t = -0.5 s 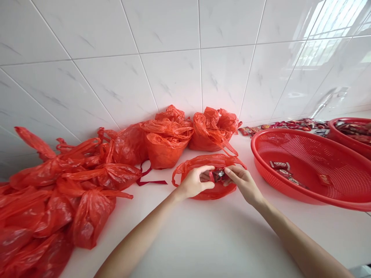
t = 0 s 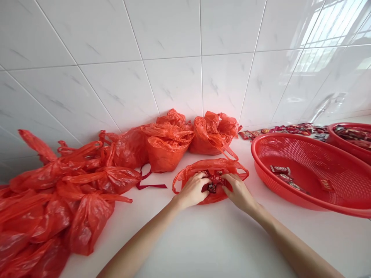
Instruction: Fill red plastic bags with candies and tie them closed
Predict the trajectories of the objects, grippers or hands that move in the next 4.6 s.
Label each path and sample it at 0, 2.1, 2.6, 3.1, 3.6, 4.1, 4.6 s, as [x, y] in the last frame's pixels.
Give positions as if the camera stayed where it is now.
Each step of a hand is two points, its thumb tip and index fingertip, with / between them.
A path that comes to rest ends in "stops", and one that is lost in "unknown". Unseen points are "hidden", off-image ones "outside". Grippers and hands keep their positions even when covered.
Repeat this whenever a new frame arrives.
bunch of wrapped candies: [215, 182] hidden hidden [205, 179] [208, 182] stops

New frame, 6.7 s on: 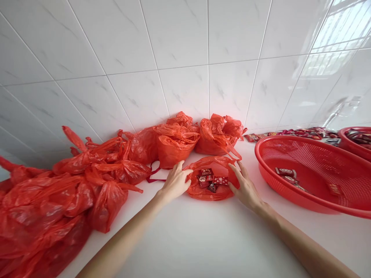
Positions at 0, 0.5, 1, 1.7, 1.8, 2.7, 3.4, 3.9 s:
red plastic bag with candies: [211, 180] [212, 171] [201, 165] [211, 178] [209, 176] [216, 165] [226, 180] [218, 170]
left hand: [188, 179]/[193, 172] [180, 157]/[186, 151] [177, 111]/[174, 105] [217, 119]/[220, 118] [216, 117]/[218, 115] [187, 145]/[179, 131] [210, 159]/[210, 135] [190, 131]/[189, 139]
right hand: [230, 182]/[227, 164] [241, 158]/[234, 145] [242, 118]/[244, 115] [227, 133]/[226, 107] unknown

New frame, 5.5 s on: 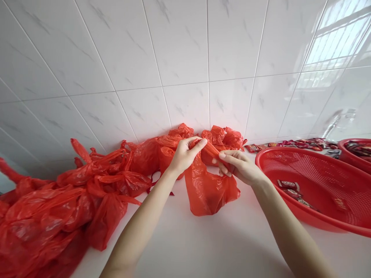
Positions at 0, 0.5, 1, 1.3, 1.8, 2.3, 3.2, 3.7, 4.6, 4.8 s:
red plastic bag with candies: [210, 187] [213, 187] [213, 193] [215, 188] [218, 186] [211, 189] [205, 181] [204, 179] [204, 189] [200, 189]
left hand: [208, 138]/[206, 149] [227, 145]/[218, 156] [226, 139]/[218, 154] [207, 157]/[207, 155] [211, 174]/[213, 178] [218, 166]/[221, 158] [201, 151]/[200, 157] [193, 152]/[188, 157] [205, 153]/[205, 155] [195, 149]/[193, 151]
right hand: [218, 153]/[218, 165] [212, 164]/[217, 169] [210, 155]/[222, 172] [213, 151]/[215, 167] [214, 151]/[211, 157] [214, 152]/[212, 164] [220, 170]/[208, 165] [226, 179]/[216, 180] [200, 175]/[206, 179] [194, 175]/[197, 180]

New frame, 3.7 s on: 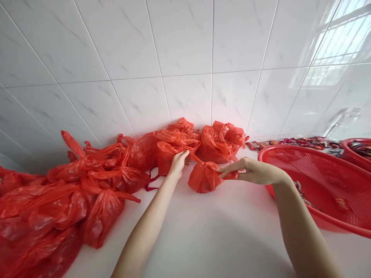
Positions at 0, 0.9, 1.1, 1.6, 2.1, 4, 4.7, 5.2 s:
red plastic bag with candies: [205, 177] [206, 188] [201, 187] [207, 193] [207, 191] hidden [84, 155] [84, 155]
empty red plastic bag: hidden hidden hidden hidden hidden hidden [185, 123] [224, 176]
left hand: [193, 148]/[189, 154] [208, 150]/[208, 153] [197, 146]/[194, 147] [203, 150]/[202, 154] [201, 150]/[201, 154] [103, 135]/[86, 119] [175, 116]/[176, 123] [217, 156]/[214, 165]
right hand: [229, 178]/[218, 179] [202, 173]/[208, 178] [196, 173]/[198, 178] [195, 179]/[194, 177] [194, 177]/[193, 177] [216, 218]/[214, 220] [218, 217]/[215, 220] [232, 190]/[226, 185]

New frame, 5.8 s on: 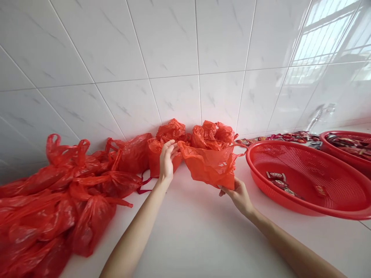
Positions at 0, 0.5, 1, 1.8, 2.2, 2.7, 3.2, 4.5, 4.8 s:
empty red plastic bag: [210, 165] [210, 170] [208, 182] [217, 189] [214, 188] [215, 193] stops
left hand: [173, 146]/[175, 142] [208, 167]/[201, 179] [209, 194]/[209, 190] [193, 203]/[198, 200] [198, 194]/[201, 200] [192, 208]/[188, 200] [201, 186]/[202, 194] [200, 195]/[203, 187] [193, 204]/[198, 188]
right hand: [218, 183]/[221, 185] [213, 187]/[221, 190] [225, 190]/[220, 175] [230, 196]/[228, 180] [229, 191]/[223, 190] [228, 209]/[230, 198] [224, 186]/[224, 193] [226, 193]/[227, 192] [236, 203]/[225, 191]

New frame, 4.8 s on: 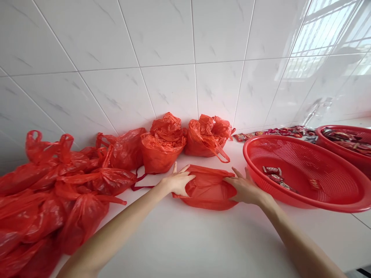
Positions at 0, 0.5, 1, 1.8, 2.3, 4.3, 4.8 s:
left hand: [189, 200]/[194, 184] [197, 194]/[199, 188] [185, 188]/[197, 185] [193, 187]/[195, 188] [184, 187]/[193, 186] [218, 234]/[228, 231] [218, 233]/[228, 233]
right hand: [232, 198]/[222, 187] [224, 186]/[219, 186] [224, 197]/[223, 187] [222, 190]/[223, 189] [224, 194]/[223, 188] unknown

